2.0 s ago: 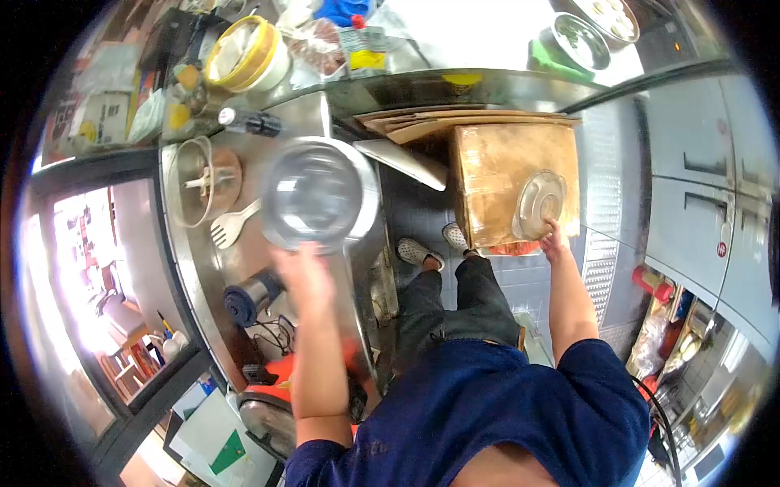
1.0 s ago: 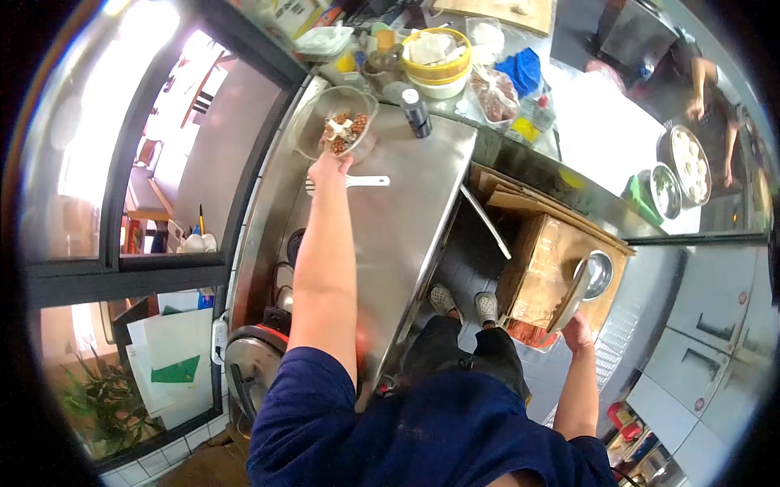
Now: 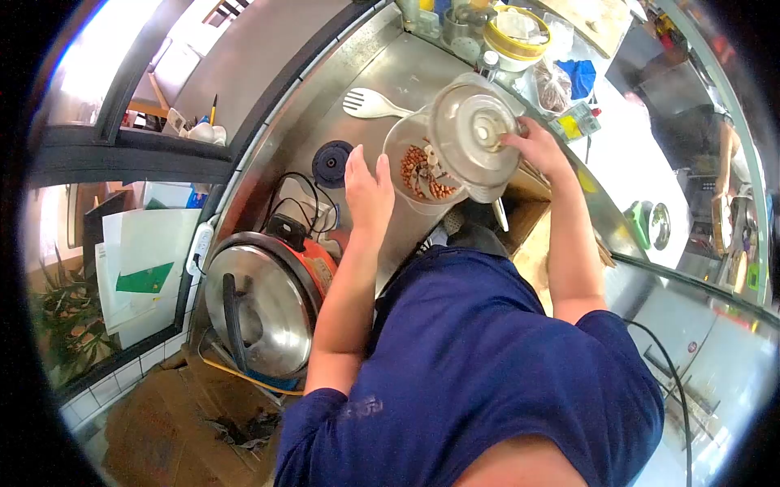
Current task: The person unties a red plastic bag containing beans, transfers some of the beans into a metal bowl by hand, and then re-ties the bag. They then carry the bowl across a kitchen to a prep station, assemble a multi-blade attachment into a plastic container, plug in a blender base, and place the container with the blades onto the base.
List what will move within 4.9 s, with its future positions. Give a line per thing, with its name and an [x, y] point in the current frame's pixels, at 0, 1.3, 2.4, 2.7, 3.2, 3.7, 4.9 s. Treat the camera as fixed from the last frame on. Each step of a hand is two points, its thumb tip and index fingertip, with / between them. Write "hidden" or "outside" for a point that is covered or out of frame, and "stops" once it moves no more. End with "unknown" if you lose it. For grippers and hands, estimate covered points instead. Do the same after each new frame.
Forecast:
round translucent plastic lid: [478, 134] [431, 152] [427, 151] [426, 149] [423, 147] [422, 149] [386, 155]
blue and steel chopper motor unit: [334, 164] [334, 164] [334, 164] [334, 164] [334, 164] [337, 166] [392, 138]
left hand: [387, 160]/[364, 147] [428, 180]/[393, 147] [433, 192]/[384, 161] [431, 192]/[382, 160] [420, 187]/[378, 162] [369, 186]/[358, 183] [454, 155]/[447, 145]
right hand: [504, 138]/[520, 121] [458, 152]/[474, 131] [458, 142]/[472, 123] [457, 141]/[470, 124] [455, 142]/[469, 123] [456, 147]/[473, 120] [462, 114]/[442, 125]

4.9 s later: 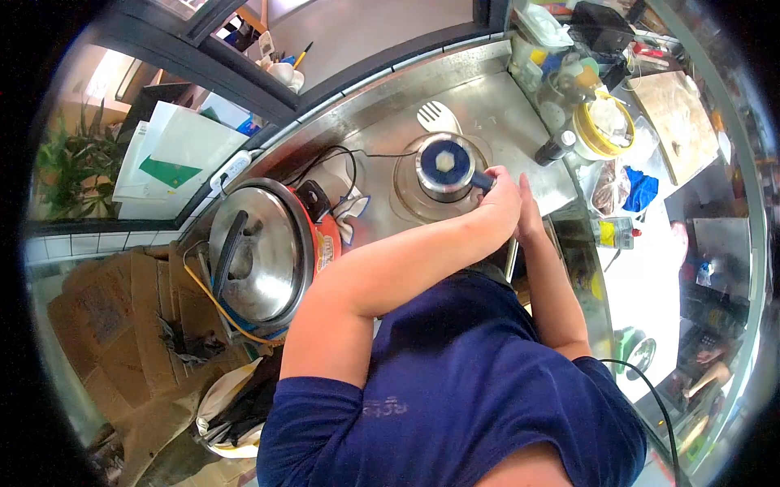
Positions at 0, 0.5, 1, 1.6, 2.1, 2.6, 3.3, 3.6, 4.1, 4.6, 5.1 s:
round translucent plastic lid: [439, 180] [439, 180] [439, 180] [439, 180] [439, 180] [439, 180] [439, 180] [439, 180] [427, 184] [425, 176] [421, 174]
blue and steel chopper motor unit: [445, 167] [427, 161] [430, 169] [426, 162] [428, 162] [428, 160] [428, 160] [429, 160] [426, 166] [430, 154] [432, 151]
left hand: [490, 211]/[488, 199] [486, 214]/[481, 203] [400, 215]/[387, 195] [399, 206]/[401, 206] [399, 201]/[402, 201] [398, 198]/[403, 198] [399, 195]/[403, 197] [401, 198]/[405, 200] [406, 208]/[411, 209] [408, 199]/[408, 208] [410, 200]/[412, 205]
right hand: [516, 179]/[494, 178] [432, 186]/[423, 128] [438, 184]/[406, 143] [408, 176]/[427, 130] [416, 181]/[423, 149] [416, 182]/[419, 151] [417, 182]/[419, 151] [420, 183]/[419, 153] [424, 188]/[417, 160] [428, 176]/[421, 147] [430, 176]/[422, 148]

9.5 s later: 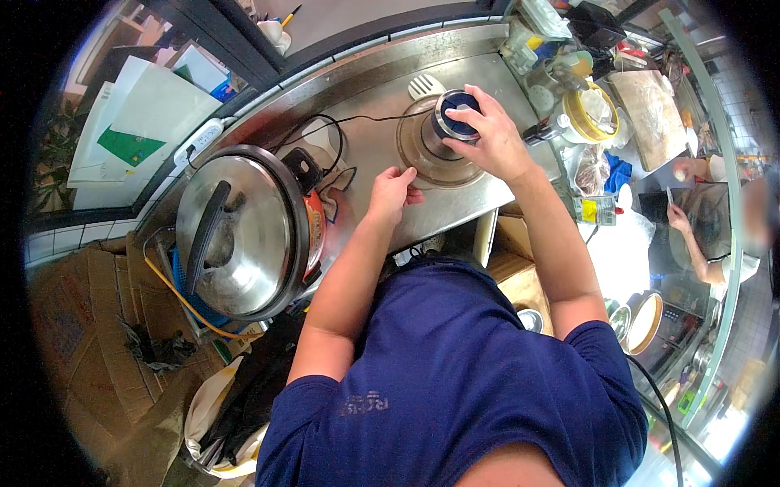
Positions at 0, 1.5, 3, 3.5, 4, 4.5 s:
blue and steel chopper motor unit: hidden [455, 119] [455, 114] [443, 126] [440, 123] [442, 116]

